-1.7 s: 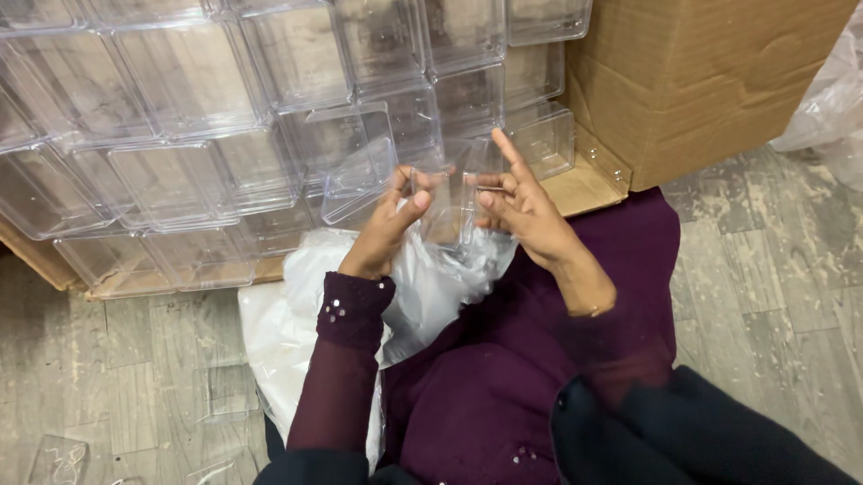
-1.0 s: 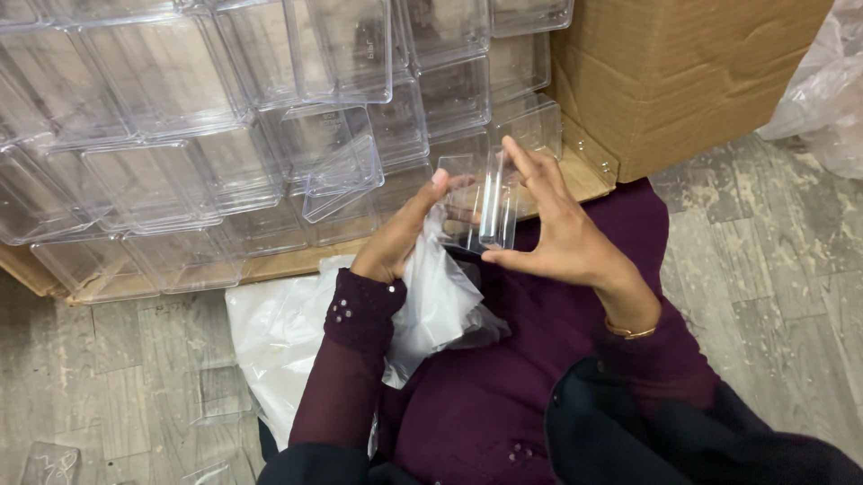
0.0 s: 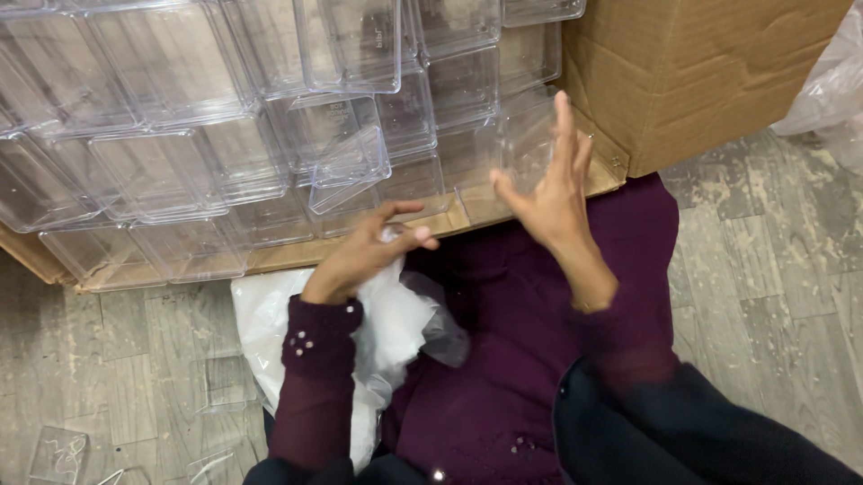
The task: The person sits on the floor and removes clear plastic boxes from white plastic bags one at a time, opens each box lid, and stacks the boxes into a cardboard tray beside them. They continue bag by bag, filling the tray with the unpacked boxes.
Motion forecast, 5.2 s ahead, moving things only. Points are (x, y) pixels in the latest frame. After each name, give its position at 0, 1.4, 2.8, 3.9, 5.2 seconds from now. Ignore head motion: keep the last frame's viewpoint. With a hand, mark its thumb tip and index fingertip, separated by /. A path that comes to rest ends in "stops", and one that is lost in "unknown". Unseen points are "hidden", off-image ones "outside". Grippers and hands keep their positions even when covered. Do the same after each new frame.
bunch of translucent white plastic bags: (402, 321) (420, 280) (400, 260) (418, 278) (438, 255)
clear plastic box: (349, 168) (458, 202) (421, 165) (464, 187) (481, 157)
left hand: (438, 225)/(435, 206) (386, 161)/(425, 172) (362, 135)/(405, 122) (403, 148)/(423, 136) (413, 137)/(426, 154)
right hand: (487, 182)/(564, 97) (466, 165)/(455, 167) (448, 188)/(474, 97) (459, 230)/(504, 118) (510, 161)/(509, 186)

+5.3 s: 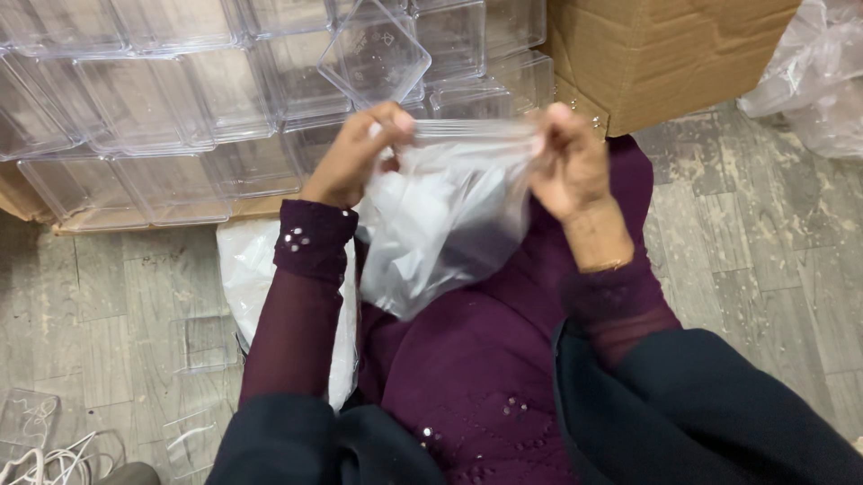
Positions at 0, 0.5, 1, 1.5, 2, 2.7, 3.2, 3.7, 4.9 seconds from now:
bunch of translucent white plastic bags: (425, 216) (444, 193) (441, 217) (428, 192) (442, 194) (456, 207) (454, 213) (444, 234) (454, 223)
clear zip bag: (449, 209) (483, 187) (507, 177) (695, 142) (776, 95) (711, 123) stops
clear zip bag: hidden hidden hidden hidden hidden hidden hidden (463, 219) (498, 183)
left hand: (427, 129)/(425, 141) (422, 121)/(424, 97) (449, 120)/(442, 117) (424, 91)/(429, 85) (411, 98)/(435, 105) (458, 141)/(445, 143) (449, 145)/(454, 152) (452, 146)/(445, 179) (454, 128)/(461, 120)
right hand: (543, 119)/(534, 141) (527, 114)/(507, 88) (527, 143)/(502, 133) (760, 158)/(747, 148) (705, 111)/(735, 100) (492, 148)/(496, 147) (483, 157)/(478, 153) (499, 130)/(486, 134) (551, 136)/(545, 119)

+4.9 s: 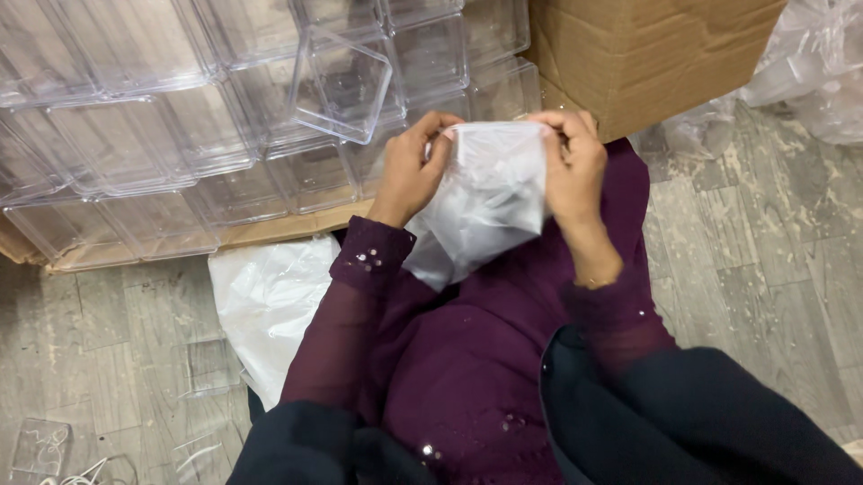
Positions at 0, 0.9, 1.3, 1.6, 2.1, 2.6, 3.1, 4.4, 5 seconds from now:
bunch of translucent white plastic bags: (452, 229) (444, 227) (469, 193) (476, 197) (475, 202) (475, 206) (458, 214) (491, 235) (499, 223)
clear zip bag: (492, 189) (482, 216) (671, 148) (713, 161) (723, 150) stops
clear zip bag: hidden hidden hidden hidden hidden hidden (485, 213) (537, 222) (587, 188)
left hand: (446, 133)/(453, 124) (465, 115)/(469, 108) (462, 101)/(473, 94) (458, 94)/(482, 103) (474, 109)/(494, 117) (475, 136)/(467, 129) (461, 111)/(455, 132) (507, 134)/(520, 133) (536, 124)/(547, 114)
right hand: (546, 135)/(538, 119) (519, 175)/(483, 177) (740, 170)/(712, 157) (757, 179)/(751, 172) (500, 160)/(504, 133) (507, 146)/(502, 140) (573, 125)/(566, 138) (596, 160)/(591, 151) (610, 156)/(598, 143)

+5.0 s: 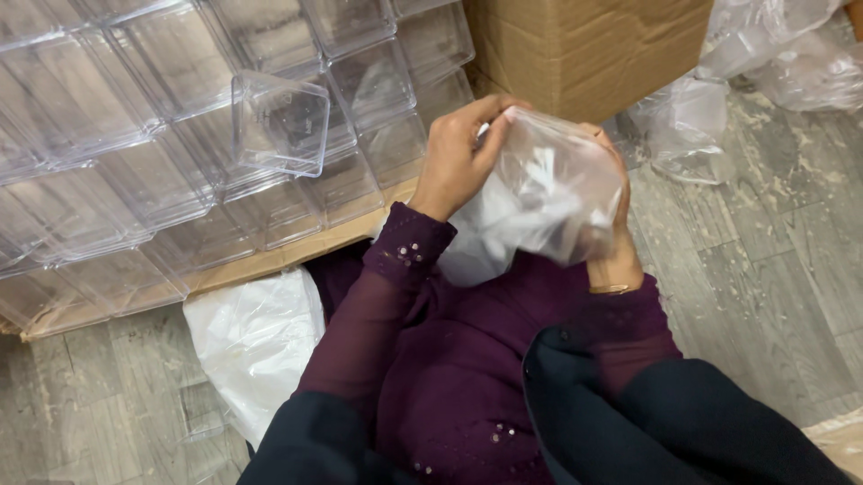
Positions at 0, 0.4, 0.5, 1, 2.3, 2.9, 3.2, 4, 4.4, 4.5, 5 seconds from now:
bunch of translucent white plastic bags: (479, 229) (456, 259) (448, 253) (407, 265) (433, 255) (423, 253) (428, 255) (433, 250) stops
clear plastic box: (279, 124) (279, 124) (279, 124) (279, 124) (412, 149) (431, 172) stops
clear zip bag: (556, 186) (493, 252) (524, 240) (722, 83) (707, 101) stops
left hand: (501, 127)/(511, 116) (506, 142)/(504, 137) (497, 150)/(491, 150) (420, 170)/(418, 172) (394, 152)/(417, 130) (389, 137)/(453, 143) (397, 142)/(447, 142) stops
right hand: (582, 148)/(569, 137) (536, 212)/(506, 210) (582, 185)/(552, 182) (757, 86)/(757, 76) (456, 91)/(454, 131) (474, 138)/(477, 109) (461, 203)/(473, 127) (470, 217)/(440, 117) stops

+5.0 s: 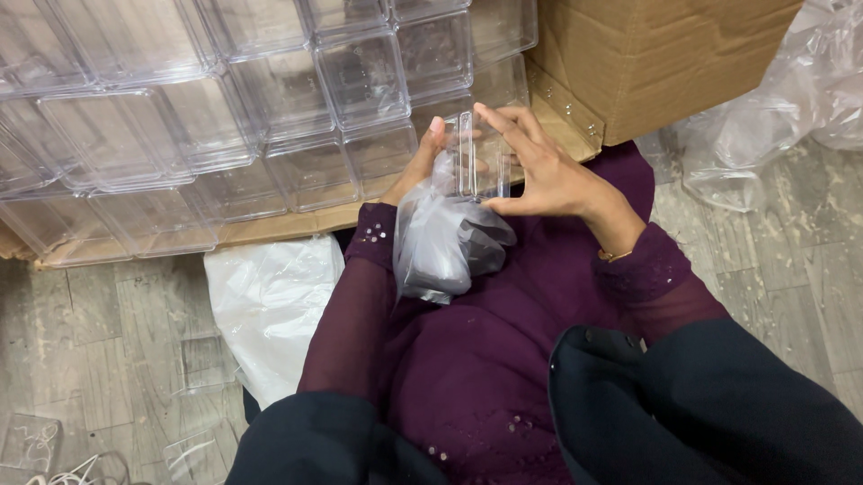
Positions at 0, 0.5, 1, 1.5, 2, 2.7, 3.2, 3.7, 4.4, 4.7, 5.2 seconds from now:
bunch of translucent white plastic bags: (448, 237) (448, 236) (447, 242) (444, 250) (424, 211) (456, 218) (447, 224) (431, 230) (453, 246) (462, 241) (466, 228)
clear plastic box: (476, 156) (475, 157) (475, 157) (482, 127) (445, 119) stops
clear zip bag: hidden hidden hidden hidden hidden hidden (457, 227) (493, 184) (542, 210) (532, 225) (718, 229)
left hand: (436, 120)/(478, 136) (437, 120)/(479, 137) (439, 120)/(482, 142) (466, 149)/(440, 117) (406, 95)/(392, 73) (450, 126)/(439, 120) (426, 121)/(434, 143) (411, 134)/(403, 121) (452, 147)/(461, 140) (476, 134)/(468, 142) (472, 145)/(474, 150)
right hand: (490, 212)/(479, 106) (490, 212)/(477, 107) (477, 215)/(474, 109) (466, 182)/(522, 81) (465, 123)/(508, 64) (470, 142)/(466, 137) (470, 134)/(461, 130) (482, 122)/(474, 103) (541, 162)/(537, 153) (548, 171)/(519, 174) (778, 267)/(751, 249)

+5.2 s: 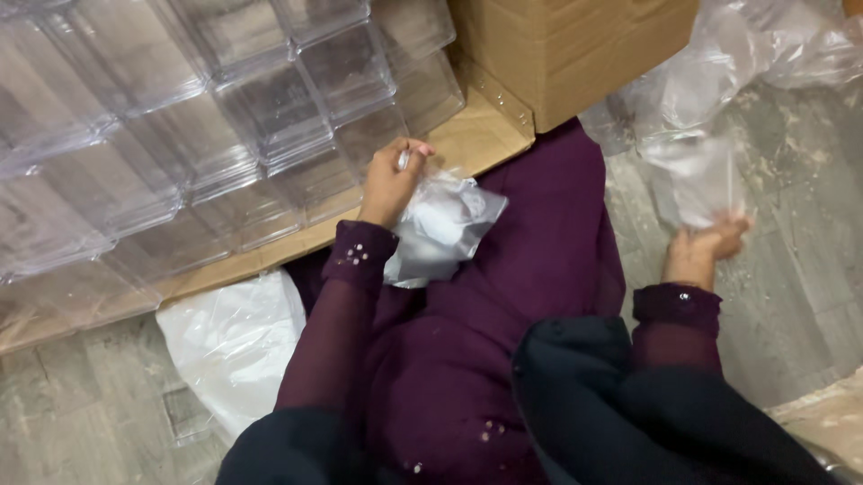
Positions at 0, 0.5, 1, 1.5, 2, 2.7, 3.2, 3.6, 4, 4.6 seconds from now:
bunch of translucent white plastic bags: (440, 226) (436, 239) (406, 250) (411, 249) (418, 246) (416, 238) (414, 239) (403, 242) (391, 253) (371, 263)
clear plastic box: (427, 94) (427, 94) (427, 94) (451, 98) (472, 117) (413, 142) (413, 142) (413, 142) hidden hidden
clear plastic box: hidden hidden (412, 23) (412, 23) (412, 23) (412, 23) (442, 16) (365, 109) (358, 192) (312, 196)
clear zip bag: (694, 182) (717, 16) hidden hidden hidden hidden hidden hidden hidden hidden
left hand: (430, 142)/(434, 147) (414, 164)/(423, 171) (386, 176)/(394, 182) (379, 180)/(389, 184) (384, 174)/(396, 178) (385, 173)/(389, 181) (395, 177)/(396, 172) (363, 170)/(386, 144) (309, 169)/(358, 120) (326, 151)/(396, 147)
right hand: (757, 211)/(730, 196) (727, 28)/(712, 36) (484, 101)/(485, 78) (447, 103)/(469, 57) (480, 107)/(517, 54) (462, 104)/(466, 78) (489, 27)/outside (484, 48)/(469, 6) (429, 123)/(417, 93) (399, 201)/(412, 112)

